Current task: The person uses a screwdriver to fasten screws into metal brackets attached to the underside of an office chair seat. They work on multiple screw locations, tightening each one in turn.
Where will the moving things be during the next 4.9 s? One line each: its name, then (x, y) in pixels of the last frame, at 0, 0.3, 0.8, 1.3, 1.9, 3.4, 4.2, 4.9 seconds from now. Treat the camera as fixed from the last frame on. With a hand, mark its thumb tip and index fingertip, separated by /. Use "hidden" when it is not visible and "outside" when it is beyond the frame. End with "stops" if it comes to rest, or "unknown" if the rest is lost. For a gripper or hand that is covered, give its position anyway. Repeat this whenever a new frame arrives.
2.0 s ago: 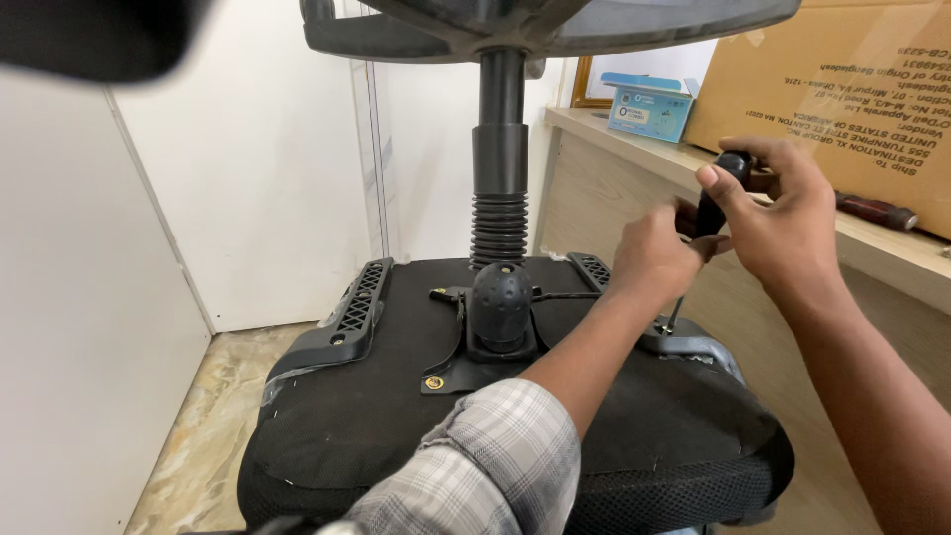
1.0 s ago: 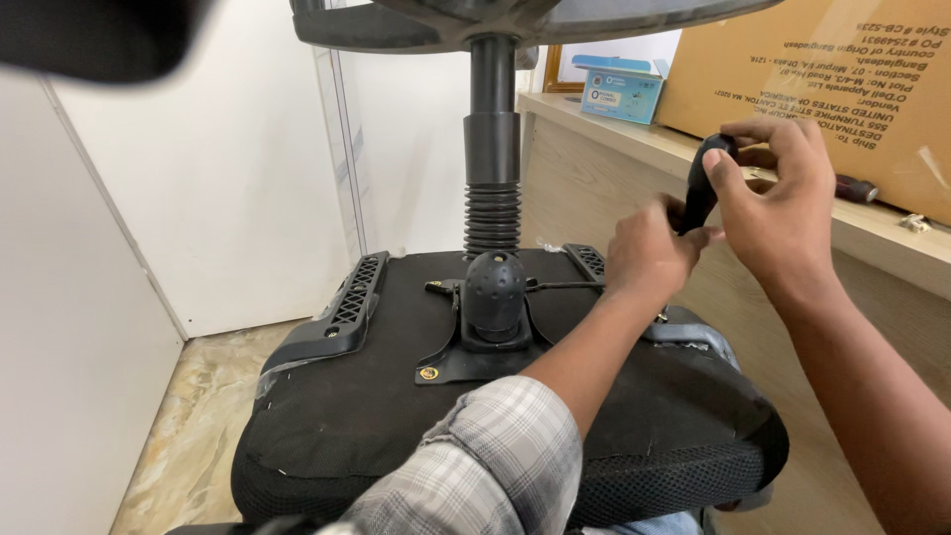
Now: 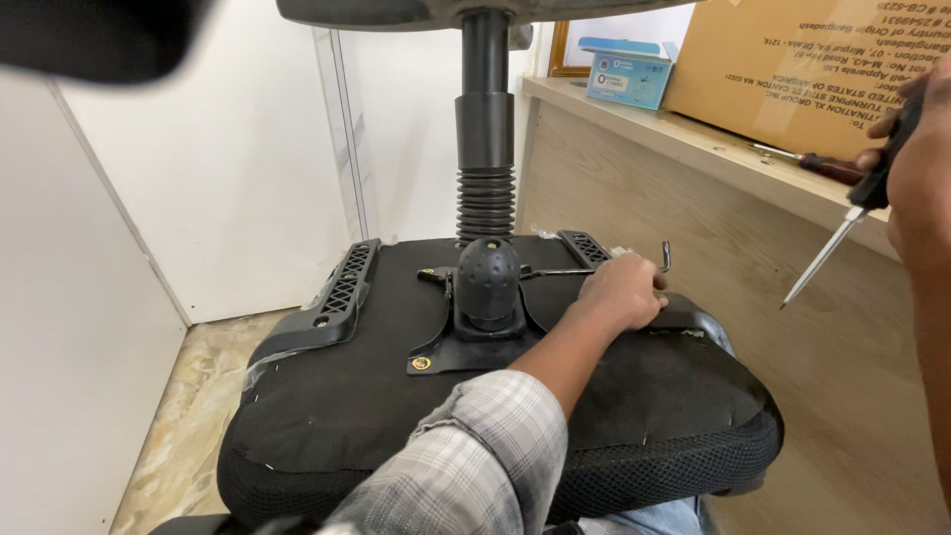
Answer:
black-handled screwdriver: (862, 205) (798, 216) (739, 209) (696, 197) (664, 214) (648, 200) stops
left hand: (664, 297)/(662, 284) (648, 302)/(647, 297) (628, 298)/(628, 296) (612, 292)/(614, 287) (611, 291)/(613, 284) (620, 285)/(612, 283) stops
right hand: outside/(906, 95) (873, 116)/(865, 89) (786, 108)/(792, 89) (754, 113)/(761, 88) (697, 136)/(708, 114) (684, 123)/(673, 108) (656, 142)/(678, 119) (663, 127)/(655, 96)

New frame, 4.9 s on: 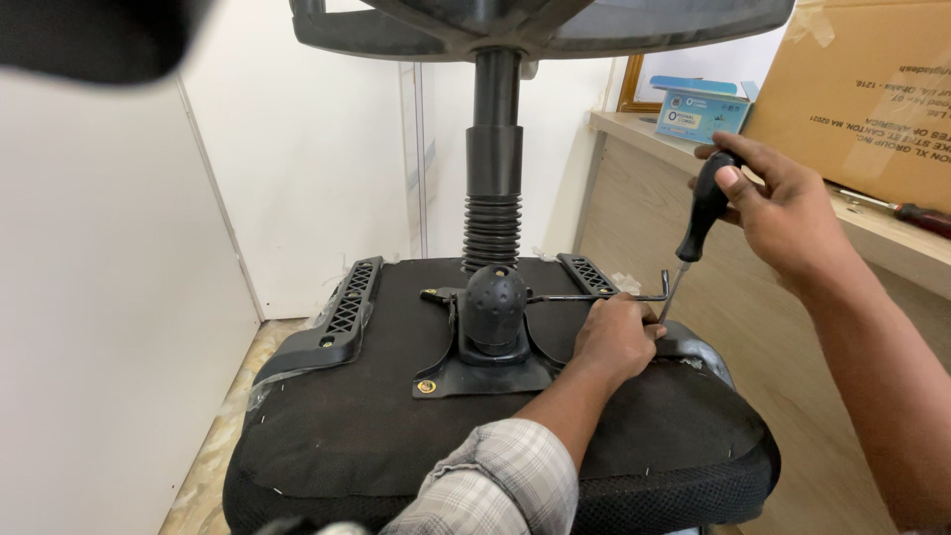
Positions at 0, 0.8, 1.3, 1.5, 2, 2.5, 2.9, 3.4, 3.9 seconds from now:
left hand: (665, 327)/(656, 326) (666, 319)/(649, 314) (670, 332)/(655, 322) (667, 334)/(653, 325) (661, 329)/(655, 325) (663, 330)/(652, 324) (661, 332)/(648, 324) (608, 282)/(615, 283) (633, 289)/(629, 288)
right hand: (717, 166)/(712, 133) (714, 169)/(710, 149) (714, 177)/(711, 145) (716, 178)/(743, 157) (701, 189)/(742, 164) (709, 182)/(723, 153) (703, 184)/(718, 155) (704, 170)/(701, 141) (714, 171)/(714, 133)

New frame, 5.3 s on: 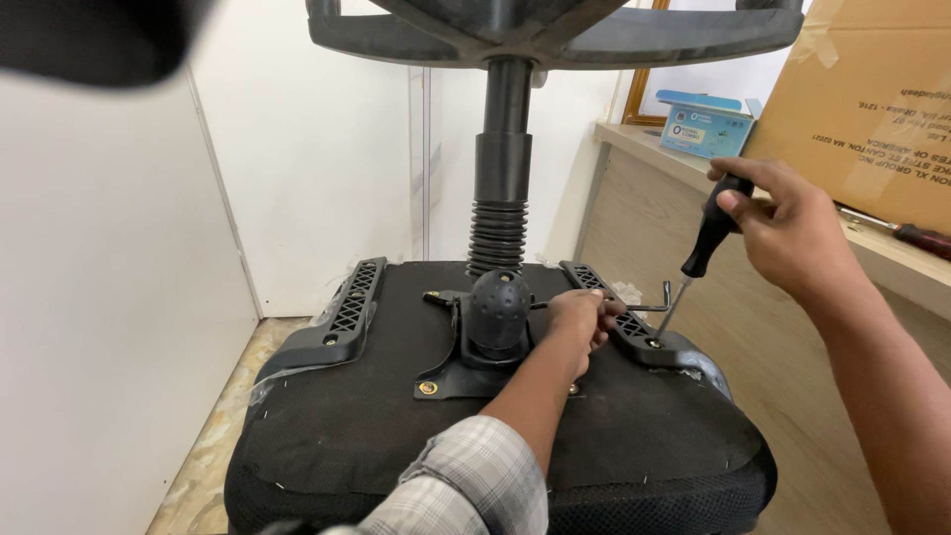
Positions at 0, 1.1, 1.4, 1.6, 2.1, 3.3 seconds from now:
left hand: (597, 295)/(611, 298) (652, 320)/(641, 307) (740, 247)/(700, 228) (718, 249)/(695, 245) (652, 314)/(641, 309) (661, 339)/(646, 327)
right hand: (717, 194)/(713, 163) (724, 198)/(742, 177) (719, 199)/(719, 168) (709, 200)/(711, 163) (721, 187)/(715, 159) (716, 195)/(713, 172)

